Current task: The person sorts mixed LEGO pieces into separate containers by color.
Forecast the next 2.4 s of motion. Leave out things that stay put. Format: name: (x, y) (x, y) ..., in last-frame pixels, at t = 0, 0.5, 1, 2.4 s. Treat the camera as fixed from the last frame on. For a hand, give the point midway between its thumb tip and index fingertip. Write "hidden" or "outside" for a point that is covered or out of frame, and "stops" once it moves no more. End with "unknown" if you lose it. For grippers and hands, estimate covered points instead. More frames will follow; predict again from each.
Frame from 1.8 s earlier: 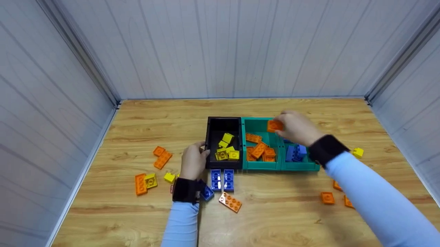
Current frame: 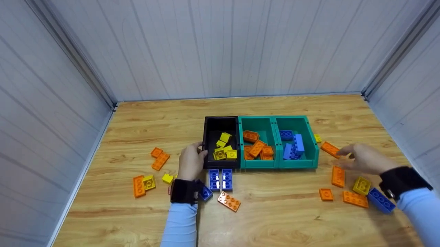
orange rectangular LEGO plate: (338, 176) (338, 178) (322, 140) (262, 136)

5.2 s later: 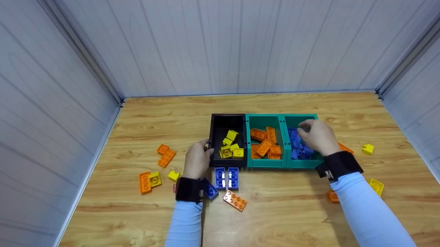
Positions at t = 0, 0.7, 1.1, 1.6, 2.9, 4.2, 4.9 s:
orange rectangular LEGO plate: (366, 202) (366, 202) (366, 202) (366, 196) (317, 152) (259, 149) (259, 149)
large yellow LEGO brick: (376, 187) (376, 187) (374, 188) (366, 174) stops
left hand: (209, 143) (209, 142) (209, 142) (209, 143) (209, 143) (209, 143) (176, 147)
right hand: (297, 127) (344, 160) (365, 186) (357, 195) (312, 154) (329, 137) (325, 141)

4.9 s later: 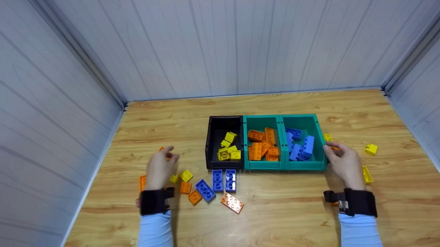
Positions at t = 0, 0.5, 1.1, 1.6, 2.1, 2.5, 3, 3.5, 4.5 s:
orange rectangular LEGO plate: (142, 183) (144, 181) (149, 164) (252, 141) (268, 141) stops
orange rectangular LEGO plate: (232, 203) (232, 203) (232, 203) (232, 203) (232, 203) (232, 203) (238, 206) (242, 207) (268, 150)
left hand: (174, 150) (147, 178) (154, 163) (251, 138) (267, 135) (249, 172) (239, 206) (244, 205) (266, 143)

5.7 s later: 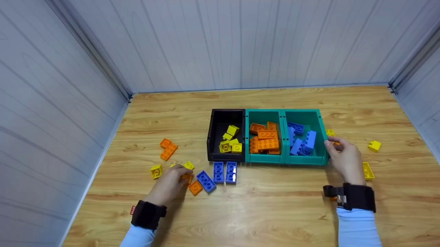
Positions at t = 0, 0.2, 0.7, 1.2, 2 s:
orange square LEGO plate: (187, 178) (187, 179) (188, 180) (231, 144) (274, 123)
left hand: (188, 176) (188, 177) (188, 178) (231, 144) (273, 122)

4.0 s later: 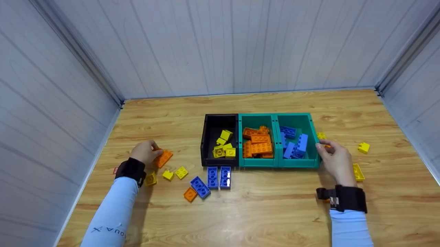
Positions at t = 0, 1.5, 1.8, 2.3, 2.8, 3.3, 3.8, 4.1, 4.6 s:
orange square LEGO plate: (157, 150) (247, 135) hidden hidden hidden hidden hidden hidden hidden
orange square LEGO plate: (190, 194) (190, 194) (190, 194) (190, 194) (190, 193) (190, 175) (254, 152) (261, 140) (252, 126)
left hand: (158, 151) (245, 134) (219, 140) (194, 171) (189, 192) (191, 175) (252, 150) (259, 139) (251, 124)

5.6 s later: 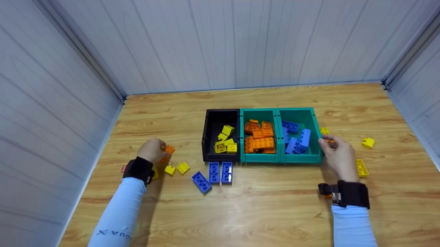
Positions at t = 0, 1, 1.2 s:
orange rectangular LEGO plate: (167, 150) (246, 121) (263, 123)
left hand: (165, 147) (245, 120) (259, 122)

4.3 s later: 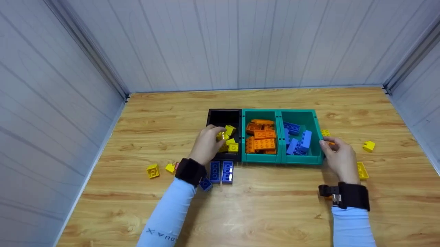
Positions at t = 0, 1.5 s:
left hand: (223, 135) (175, 165)

